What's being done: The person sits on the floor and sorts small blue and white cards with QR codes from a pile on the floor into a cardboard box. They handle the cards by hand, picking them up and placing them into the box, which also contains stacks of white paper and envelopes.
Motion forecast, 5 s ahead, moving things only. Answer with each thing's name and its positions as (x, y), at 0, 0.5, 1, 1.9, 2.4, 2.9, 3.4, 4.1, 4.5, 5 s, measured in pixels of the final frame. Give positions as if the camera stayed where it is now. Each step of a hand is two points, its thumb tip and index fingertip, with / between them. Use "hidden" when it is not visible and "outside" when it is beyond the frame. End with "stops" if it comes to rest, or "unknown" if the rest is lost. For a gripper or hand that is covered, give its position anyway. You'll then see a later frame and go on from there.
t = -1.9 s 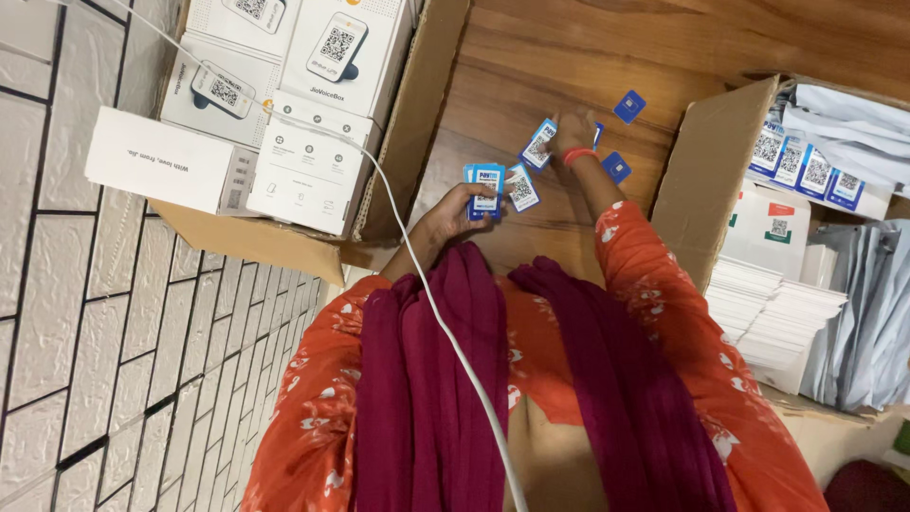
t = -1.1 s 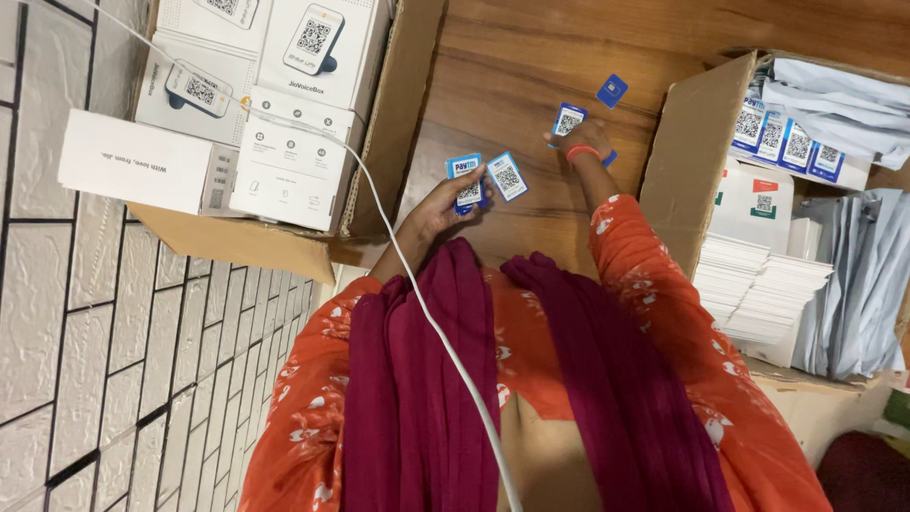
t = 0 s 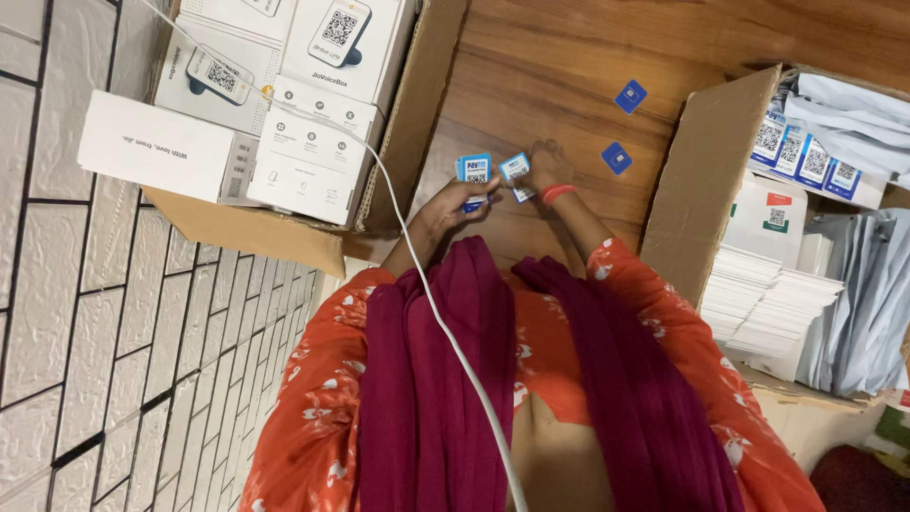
stack of blue and white QR cards: (475, 182) (495, 177) (544, 213) (604, 213) (797, 186) (788, 178) stops
blue and white QR card: (475, 182) (496, 177) hidden hidden hidden hidden hidden hidden hidden hidden
blue and white QR card: (519, 176) (527, 158) (544, 213) (603, 213) (793, 186) hidden hidden hidden hidden hidden
small stack of blue and white QR cards: (842, 178) (842, 178) (842, 178) (842, 178) (842, 178) (842, 178) (843, 211) (840, 200) (848, 208) (874, 212)
left hand: (494, 181)/(496, 174) (503, 162)/(514, 165) (549, 189)/(558, 212) (575, 161)/(623, 193) (587, 178)/(602, 197) (593, 193)/(602, 201) (586, 189)/(595, 197) (583, 191)/(592, 199) stops
right hand: (517, 181)/(532, 156) (534, 165)/(546, 148) (531, 245)/(553, 164) (614, 234)/(607, 222) (797, 202)/(806, 198) (794, 188)/(797, 191) (850, 206)/(844, 207) (835, 177)/(835, 185) (850, 188)/(847, 200) (871, 194)/(866, 203)

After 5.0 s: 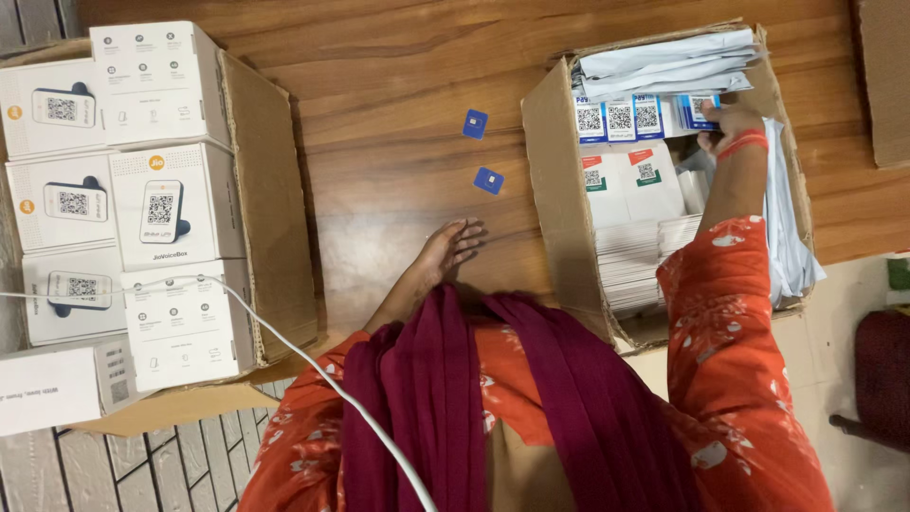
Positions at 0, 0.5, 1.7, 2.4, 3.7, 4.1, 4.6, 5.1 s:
small stack of blue and white QR cards: (700, 111) (654, 116) (661, 117) (663, 123) (649, 117) stops
small dark blue SIM card: (475, 124) (475, 124) (475, 124) (475, 124) (482, 122) (483, 130) (486, 181) (533, 213)
small dark blue SIM card: (488, 181) (488, 181) (488, 181) (488, 181) (482, 183) (481, 168) (484, 182) (538, 216)
left hand: (463, 221)/(477, 220) (491, 211)/(502, 212) (619, 142)/(626, 111) (618, 153)/(620, 111) (474, 133)/(485, 112) (476, 125)/(473, 107) (492, 180)/(490, 161) (531, 216)/(533, 188)
right hand: (694, 95)/(695, 103) (656, 111)/(659, 111) (621, 140)/(636, 116) (654, 154)/(658, 113) (496, 178)/(502, 175) (489, 171)/(493, 167) (507, 195)/(496, 183) (549, 222)/(551, 198)

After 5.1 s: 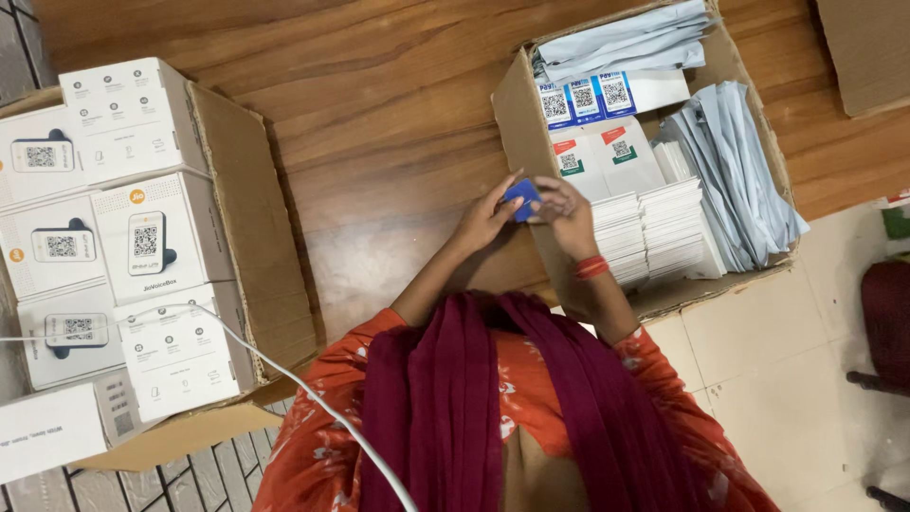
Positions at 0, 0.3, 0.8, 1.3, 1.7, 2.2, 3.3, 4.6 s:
small dark blue SIM card: (520, 199) (610, 137) hidden hidden hidden hidden hidden hidden
small dark blue SIM card: (520, 199) (611, 138) (570, 158) (503, 160) (441, 162) (351, 166) stops
cardboard box of cards and envelopes: (651, 159) (651, 159) (651, 159) (651, 159) (651, 159) (651, 159) (598, 182) (443, 162)
left hand: (518, 202)/(516, 175) (513, 218)/(512, 194) (529, 205)/(522, 178) (576, 131)/(528, 98) (584, 122)/(533, 80) (565, 149)/(519, 109) (479, 214)/(478, 177) (389, 273)/(352, 243)
right hand: (536, 206)/(536, 182) (621, 143)/(622, 130) (568, 152)/(569, 150) (557, 187)/(566, 169) (671, 243)/(701, 229) (772, 270)/(806, 269) (730, 274)/(720, 244) (565, 269)/(551, 270)

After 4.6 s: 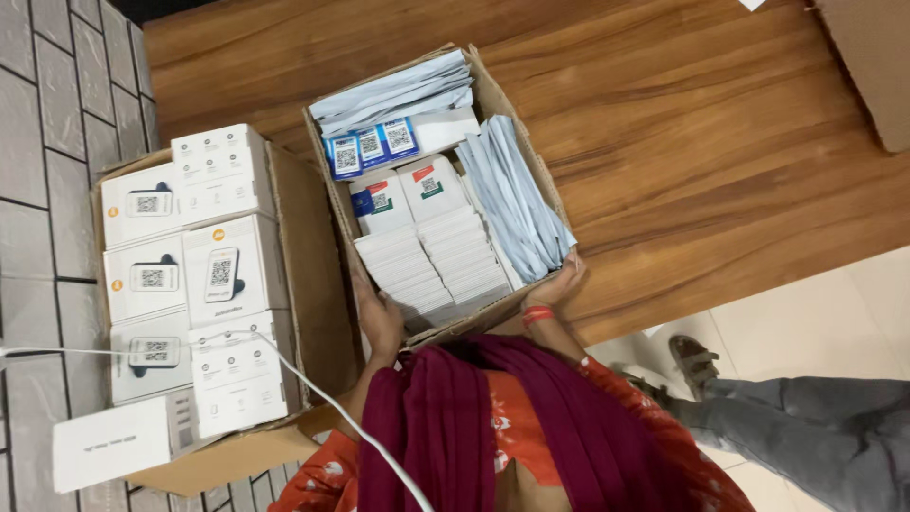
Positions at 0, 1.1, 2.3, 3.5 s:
cardboard box of cards and envelopes: (438, 196) (442, 204) (442, 210) (460, 195)
left hand: (383, 290)/(349, 261) (375, 296)/(341, 268) (365, 315)/(332, 315) (381, 304)/(349, 305)
right hand: (559, 296)/(547, 298) (609, 206)/(598, 215) (698, 30)/(736, 37) unknown

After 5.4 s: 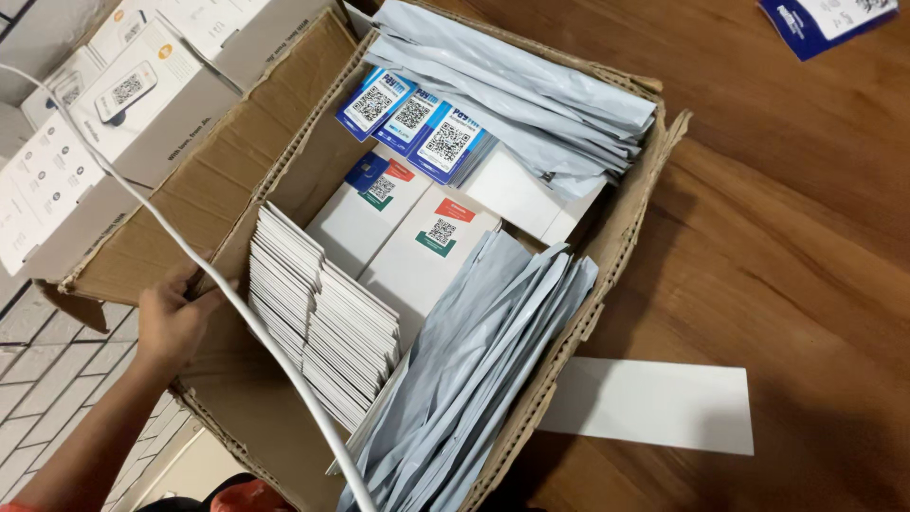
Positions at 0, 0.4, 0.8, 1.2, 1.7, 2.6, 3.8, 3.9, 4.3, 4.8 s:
cardboard box of cards and envelopes: (419, 256) (424, 218) (418, 171) (447, 189) (453, 196) (450, 190) (457, 224) (455, 215) (459, 215) (478, 199)
white rectangular sheet: (647, 405) (647, 405) (603, 318) (596, 317) (591, 342) (593, 386) (678, 363) (657, 354) (632, 369) (626, 349)
white rectangular sheet: hidden (884, 401) (598, 246) (605, 262) (608, 279) (596, 383) (679, 359) (658, 350) (634, 365) (630, 345)
white rectangular sheet: hidden outside (725, 284) (725, 284) (725, 284) (725, 284) (602, 321) (580, 310) (566, 308) (575, 290)
left hand: (225, 290)/(211, 262) (232, 258)/(209, 233) (232, 216)/(219, 180) (275, 218)/(265, 182) (270, 223)/(263, 187) (274, 222)/(265, 186) (261, 270)/(256, 230) (260, 267)/(256, 227) (265, 263)/(262, 226) (270, 252)/(261, 212)

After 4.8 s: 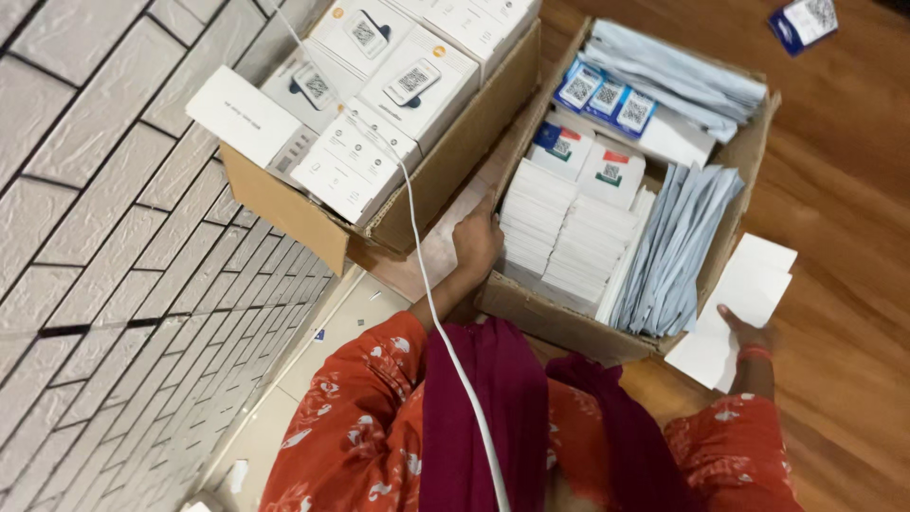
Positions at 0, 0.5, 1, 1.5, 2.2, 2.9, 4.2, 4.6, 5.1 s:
white rectangular sheet: (729, 327) (837, 303) (690, 185) (649, 183) (610, 186) (613, 168) (651, 145) (657, 153) (661, 148)
white rectangular sheet: (731, 324) (833, 294) (694, 180) (649, 184) (609, 187) (613, 169) (651, 146) (657, 153) (660, 148)
white rectangular sheet: (748, 289) outside (740, 124) (652, 145) (614, 155) (622, 145) (658, 119) (663, 129) (668, 122)
left hand: (491, 222)/(491, 186) (517, 217)/(508, 173) (651, 169)/(664, 142) (598, 165)/(604, 156) (629, 115)/(663, 100) (619, 121)/(670, 97) (612, 127)/(670, 93) (624, 121)/(674, 96) (622, 120)/(675, 95)
right hand: (714, 304)/(774, 315) (811, 307)/(861, 316) (645, 199)/(670, 190) (612, 184)/(657, 181) (619, 192)/(622, 189) (599, 175)/(608, 174) (631, 131)/(617, 162) (634, 136)/(639, 157) (628, 130)/(625, 150)

